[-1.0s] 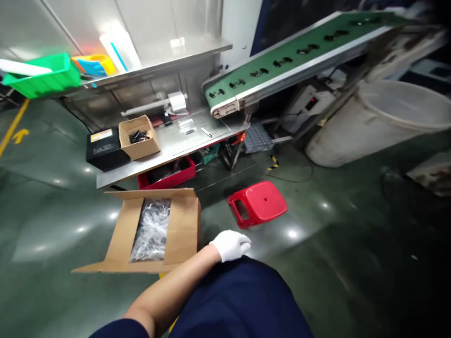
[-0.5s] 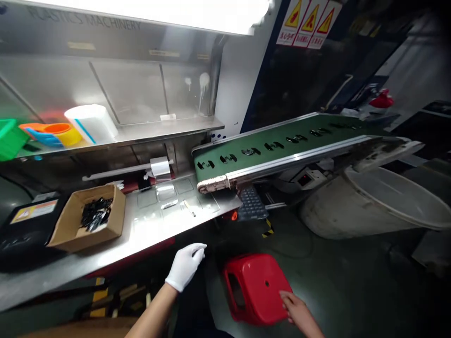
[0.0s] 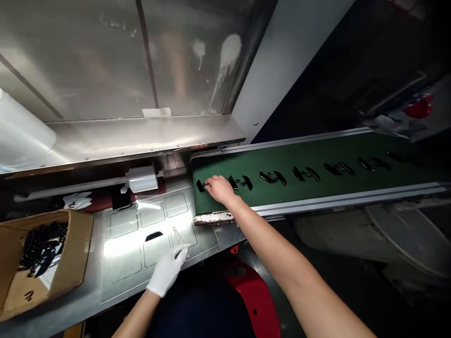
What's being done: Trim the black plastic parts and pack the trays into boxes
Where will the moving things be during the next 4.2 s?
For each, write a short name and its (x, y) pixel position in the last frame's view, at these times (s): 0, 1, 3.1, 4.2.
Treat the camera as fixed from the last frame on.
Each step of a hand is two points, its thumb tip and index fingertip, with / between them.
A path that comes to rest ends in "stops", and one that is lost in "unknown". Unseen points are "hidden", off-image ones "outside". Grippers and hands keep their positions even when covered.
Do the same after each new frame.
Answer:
glossy black plastic part: (211, 184) (136, 233) hidden hidden
glossy black plastic part: (201, 186) (201, 186) (201, 186) (164, 244)
left hand: (187, 248)/(192, 247) (117, 240)/(142, 225) unknown
right hand: (208, 185)/(207, 184) (142, 231)/(142, 225) (241, 196)/(236, 195) (181, 238)/(175, 246)

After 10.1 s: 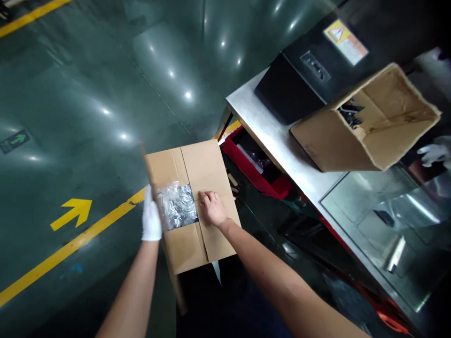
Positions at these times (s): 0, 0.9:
left hand: (151, 200)/(147, 185) (194, 196)/(189, 182)
right hand: (202, 202)/(200, 192) (206, 210)/(199, 204)

